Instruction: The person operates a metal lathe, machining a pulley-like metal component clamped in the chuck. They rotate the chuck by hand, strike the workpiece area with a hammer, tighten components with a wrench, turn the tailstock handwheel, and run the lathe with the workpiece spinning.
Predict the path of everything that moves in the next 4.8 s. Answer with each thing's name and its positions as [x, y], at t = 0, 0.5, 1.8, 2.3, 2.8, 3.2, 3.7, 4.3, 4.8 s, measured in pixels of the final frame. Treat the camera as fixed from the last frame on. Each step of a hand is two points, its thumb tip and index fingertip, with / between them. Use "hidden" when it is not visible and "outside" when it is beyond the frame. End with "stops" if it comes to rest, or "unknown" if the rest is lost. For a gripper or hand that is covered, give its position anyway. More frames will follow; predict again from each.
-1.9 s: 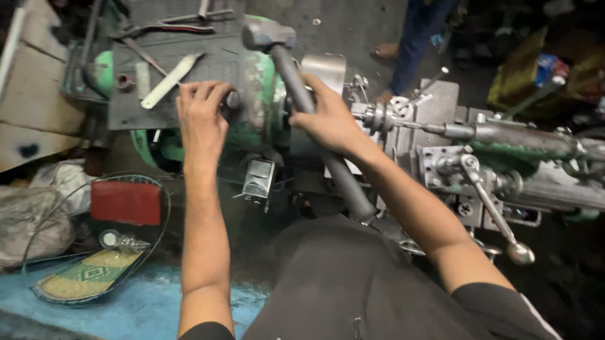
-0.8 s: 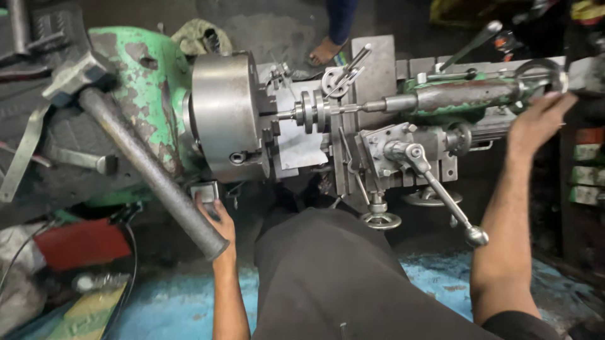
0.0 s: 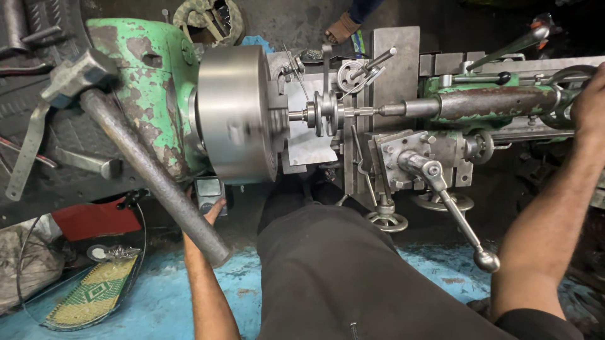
left hand: [225, 201]/[192, 184] [233, 201]/[215, 186] [234, 250]/[230, 219] [291, 199]/[291, 191] [293, 194]/[296, 188] [249, 206]/[235, 204] [234, 163]/[201, 146] [210, 117]/[186, 103] [244, 182]/[239, 189]

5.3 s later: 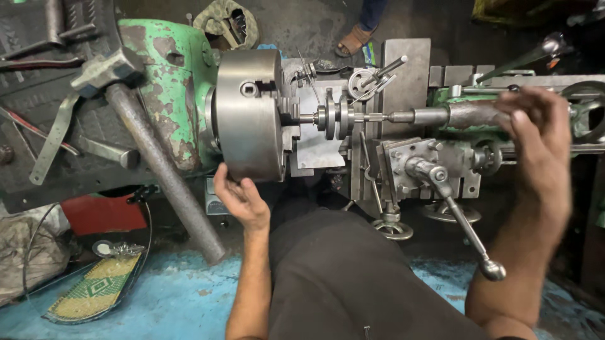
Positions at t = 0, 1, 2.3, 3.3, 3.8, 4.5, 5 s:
steel sledge hammer: [146, 138] [203, 131] [371, 154] [172, 127] [135, 138] [129, 154] [129, 154]
round steel lathe chuck: [250, 116] [267, 97] [266, 102] [249, 116] stops
left hand: [246, 180]/[224, 166] [258, 158]/[258, 146] [261, 162]/[252, 150] [207, 178]/[165, 160] [185, 219]/[174, 220] [207, 194]/[198, 196] [229, 203]/[197, 191]
right hand: [502, 120]/[509, 93] [257, 219]/[254, 184] [360, 129]/[363, 108] outside/[598, 118] outside outside outside/[603, 87]

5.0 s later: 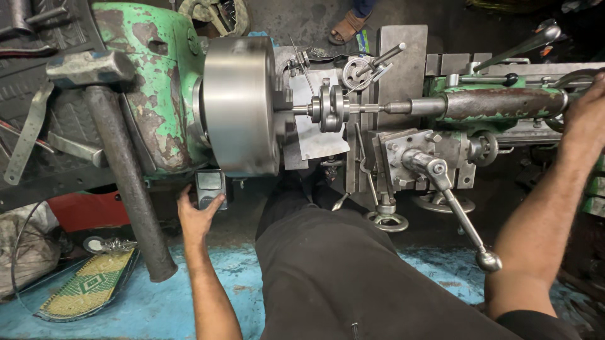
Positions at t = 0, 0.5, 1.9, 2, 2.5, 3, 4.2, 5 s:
round steel lathe chuck: [242, 108] [242, 108] [242, 108] [242, 108] [242, 108] [242, 108] [233, 106] [227, 107]
left hand: [222, 197]/[189, 185] [229, 196]/[198, 180] [227, 185]/[190, 179] [228, 185]/[190, 180] [227, 186]/[190, 180] [225, 184]/[190, 180] [217, 175]/[202, 156] [225, 181]/[210, 169]
right hand: [604, 76]/[597, 75] [599, 66]/[601, 61] [362, 92]/[351, 64] [360, 89]/[351, 60] [377, 90]/[367, 66] [519, 75]/[521, 72] [486, 91]/[483, 85] [486, 93]/[483, 86]

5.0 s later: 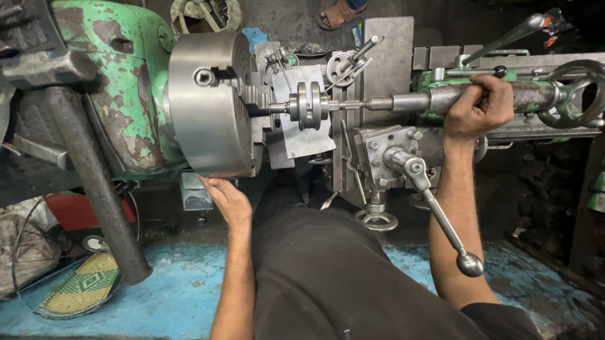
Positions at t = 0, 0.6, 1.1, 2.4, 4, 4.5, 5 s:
steel sledge hammer: [83, 153] [83, 153] [83, 153] [83, 153] [338, 170] [278, 135] [112, 131]
round steel lathe chuck: [212, 105] [210, 100] [213, 102] [242, 74] [222, 87] [218, 106] [218, 106]
left hand: [213, 180]/[201, 168] [189, 158]/[199, 152] [190, 134]/[189, 121] [244, 142]/[227, 130] [223, 145]/[219, 133] [304, 202]/[290, 174] [161, 175]/[107, 141]
right hand: [480, 86]/[476, 80] [480, 84]/[476, 78] [480, 83]/[476, 77] [184, 181]/[180, 159] [338, 137]/[350, 118] [362, 196]/[386, 140] [597, 82]/outside

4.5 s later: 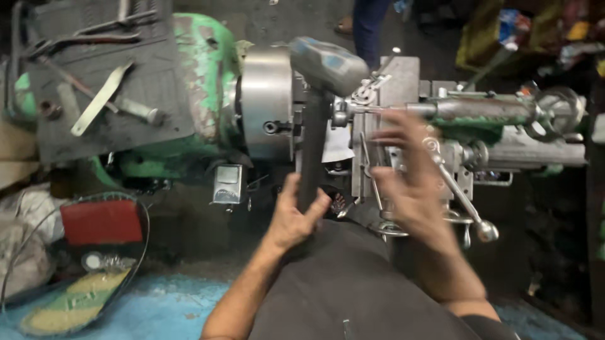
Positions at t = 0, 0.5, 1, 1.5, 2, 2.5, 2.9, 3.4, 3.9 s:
steel sledge hammer: [315, 123] [179, 111] [161, 106] stops
tailstock handwheel: [556, 113] [556, 113] [557, 113] [550, 119] [547, 119] [547, 120] [550, 120] [550, 123] [560, 127]
left hand: [326, 197]/[314, 173] [203, 162]/[164, 129] [194, 196]/[195, 195] [221, 198]/[206, 193] [227, 208]/[198, 194] [233, 210]/[203, 192] [235, 209]/[203, 193] [249, 205]/[237, 190] [295, 185]/[294, 178]
right hand: [388, 165]/[407, 114] [572, 121]/[591, 108] [574, 114]/[573, 110] [572, 104]/[571, 110] [577, 100]/[576, 106] [577, 98]/[573, 107] [580, 96]/[577, 100] [575, 100]/[573, 105] [539, 112]/[546, 105]

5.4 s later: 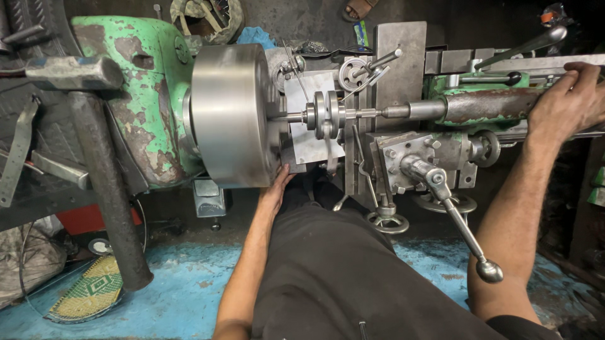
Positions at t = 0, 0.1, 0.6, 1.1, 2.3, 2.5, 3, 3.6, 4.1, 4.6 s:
round steel lathe chuck: [233, 115] [233, 115] [233, 115] [238, 117] [236, 118] [235, 118] [236, 119] [236, 121] [238, 116] [247, 101]
left hand: [287, 167]/[285, 156] [286, 167]/[283, 156] [315, 219]/[311, 193] [219, 106]/[204, 68] [196, 96]/[190, 64] [196, 97]/[190, 64] [194, 108]/[171, 79] [242, 186]/[238, 194] [235, 184]/[214, 169] [240, 162]/[237, 147]
right hand: [572, 83]/[573, 71] [571, 84]/[572, 72] [572, 85]/[570, 73] [569, 92]/[566, 81] [571, 94]/[564, 83] [571, 94]/[565, 83] [571, 93]/[566, 79] [572, 95]/[570, 83] [580, 90]/[582, 72] [384, 216]/[393, 164]

